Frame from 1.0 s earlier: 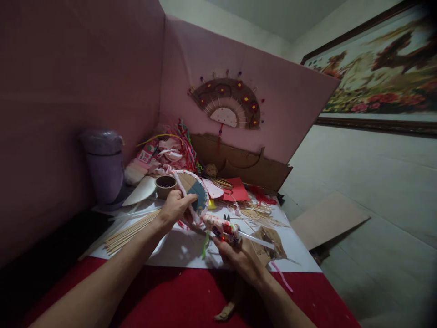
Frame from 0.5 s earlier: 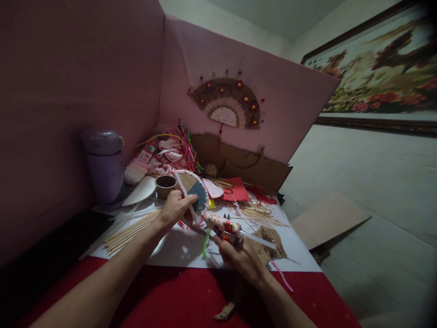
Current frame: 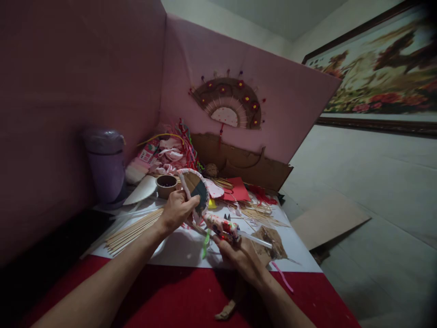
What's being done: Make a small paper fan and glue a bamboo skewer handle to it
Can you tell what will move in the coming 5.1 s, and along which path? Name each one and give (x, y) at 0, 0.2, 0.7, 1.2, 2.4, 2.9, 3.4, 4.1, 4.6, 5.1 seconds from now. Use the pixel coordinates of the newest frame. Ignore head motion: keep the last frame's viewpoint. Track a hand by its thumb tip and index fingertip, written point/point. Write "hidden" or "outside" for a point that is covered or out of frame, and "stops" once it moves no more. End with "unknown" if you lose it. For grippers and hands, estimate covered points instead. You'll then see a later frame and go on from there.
semicircular cardboard fan base with pink trim: (195, 190) (195, 190) (193, 190) (192, 189) (200, 201) (202, 201) (201, 200) (192, 190) stops
floral hot glue gun: (224, 228) (224, 228) (224, 227) (229, 225) (234, 232) (257, 228) (253, 228) (225, 233) (225, 234) (226, 229)
left hand: (199, 197)/(193, 212) (200, 198)/(195, 211) (200, 198)/(194, 211) (199, 195)/(194, 211) (208, 205)/(205, 215) (210, 204)/(208, 215) (209, 202)/(208, 213) (200, 194)/(196, 205) stops
right hand: (217, 237)/(218, 251) (216, 237)/(220, 252) (216, 236)/(215, 246) (220, 234)/(227, 255) (223, 234)/(218, 231) (234, 229)/(226, 223) (231, 231)/(224, 224) (216, 241)/(213, 236) (214, 242)/(212, 240) (217, 239)/(211, 231)

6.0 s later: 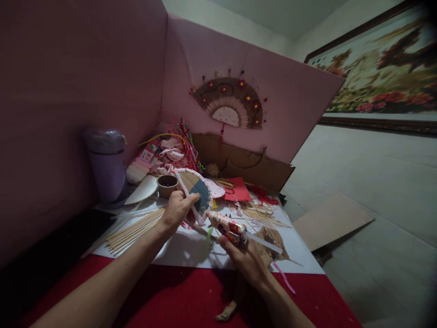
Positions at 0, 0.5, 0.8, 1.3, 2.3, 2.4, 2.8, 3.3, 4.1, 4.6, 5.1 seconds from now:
right hand: (220, 235)/(214, 224) (222, 232)/(215, 223) (223, 231)/(215, 226) (222, 233)/(216, 221) (217, 241)/(212, 232) (216, 242)/(212, 234) (216, 242)/(213, 241) (217, 241)/(214, 234) (218, 238)/(213, 224) (219, 238)/(213, 229) (222, 234)/(216, 225)

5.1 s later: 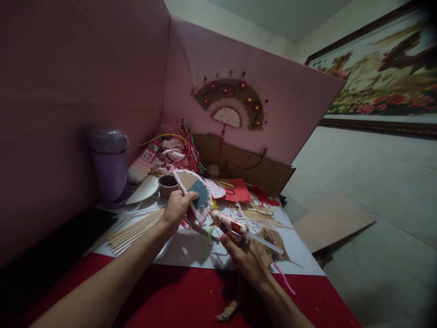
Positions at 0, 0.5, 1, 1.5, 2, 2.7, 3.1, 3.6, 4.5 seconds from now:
semicircular cardboard fan base with pink trim: (193, 190) (194, 191) (194, 192) (194, 191) (194, 191) (195, 196) (192, 194) (191, 190) (145, 156)
floral hot glue gun: (231, 227) (231, 226) (234, 224) (232, 227) (232, 225) (234, 222) (268, 217) (272, 249) (276, 257)
left hand: (199, 194)/(197, 203) (200, 194)/(197, 202) (200, 195)/(197, 202) (200, 194)/(197, 203) (200, 195)/(197, 203) (201, 197)/(199, 205) (198, 194)/(195, 199) (198, 193)/(195, 197) (155, 157)/(152, 164)
right hand: (222, 234)/(216, 225) (221, 234)/(216, 223) (225, 231)/(219, 224) (222, 232)/(217, 223) (222, 233)/(217, 225) (226, 229)/(221, 227) (261, 226)/(263, 237) (282, 263)/(276, 249) (153, 229)/(154, 233)

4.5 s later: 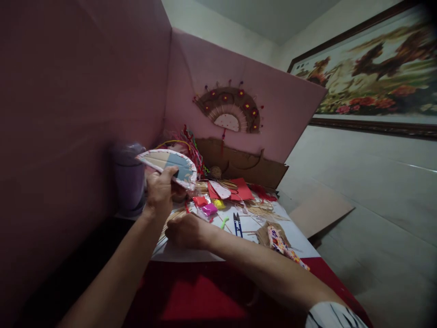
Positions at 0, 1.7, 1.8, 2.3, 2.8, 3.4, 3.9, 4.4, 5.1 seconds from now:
semicircular cardboard fan base with pink trim: (171, 167) (208, 199) (207, 199) (207, 197) (207, 197) (205, 197) (205, 197) (206, 199) (206, 200)
bamboo skewer: hidden (266, 236) (259, 232) (260, 232) (260, 232) (258, 232) stops
left hand: (179, 167)/(177, 173) (214, 203)/(215, 205) (216, 205)/(215, 205) (217, 205)/(213, 207) (216, 205)/(213, 207) (215, 205)/(213, 207) (217, 208)/(216, 210) (221, 218)/(218, 211) (223, 220)/(217, 209)
right hand: (174, 232)/(175, 235) (260, 227)/(249, 225) (258, 227)/(248, 228) (258, 222)/(247, 227) (258, 222)/(246, 228) (255, 220)/(245, 227) (252, 218)/(244, 226) stops

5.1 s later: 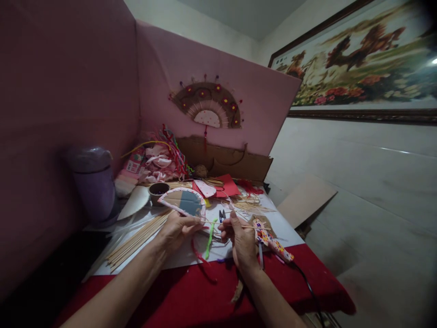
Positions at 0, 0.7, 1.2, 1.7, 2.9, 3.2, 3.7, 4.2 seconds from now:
semicircular cardboard fan base with pink trim: (184, 202) (184, 200) (183, 198) (182, 199) (150, 175) (152, 178) (169, 189) (176, 195)
bamboo skewer: (238, 226) (236, 219) (236, 220) (238, 220) (220, 191) (220, 189) (235, 212) (234, 218)
bamboo skewer: hidden hidden hidden hidden hidden (171, 236) (236, 197) (234, 206)
left hand: (203, 221)/(196, 210) (201, 217)/(196, 211) (194, 212)/(193, 212) (189, 201)/(194, 204) (153, 176)/(163, 181) (154, 180)/(161, 179) (179, 192)/(185, 192) (184, 197)/(188, 198)
right hand: (232, 213)/(225, 222) (206, 211)/(206, 226) (205, 212)/(206, 226) (205, 212)/(206, 225) (152, 233)/(148, 238) (183, 223)/(185, 228) (221, 193)/(221, 196) (222, 201)/(223, 206)

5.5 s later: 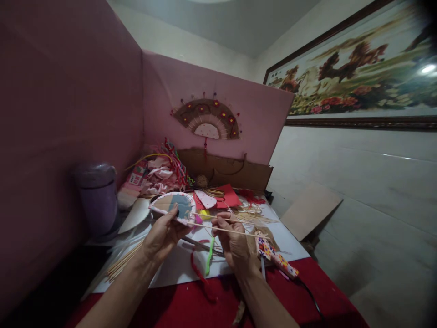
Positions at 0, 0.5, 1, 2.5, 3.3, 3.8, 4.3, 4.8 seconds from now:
semicircular cardboard fan base with pink trim: (174, 206) (173, 205) (171, 204) (167, 207) (167, 206) (165, 206) (168, 209) (168, 210)
bamboo skewer: (230, 231) (230, 233) (228, 232) (222, 227) (220, 226) (219, 224) (226, 226) (225, 227)
bamboo skewer: (235, 220) (234, 221) (232, 219) (224, 217) (223, 217) (221, 216) (226, 220) (225, 220)
left hand: (180, 208)/(183, 209) (182, 208)/(186, 210) (192, 213)/(187, 217) (185, 213)/(182, 215) (185, 213)/(183, 214) (186, 213)/(183, 215) (190, 215)/(185, 218) (188, 215)/(183, 219)
right hand: (220, 218)/(220, 216) (220, 217)/(220, 219) (216, 219)/(217, 219) (202, 228)/(204, 220) (204, 226)/(204, 219) (215, 220)/(209, 229) (209, 221)/(208, 232) (206, 223)/(206, 235)

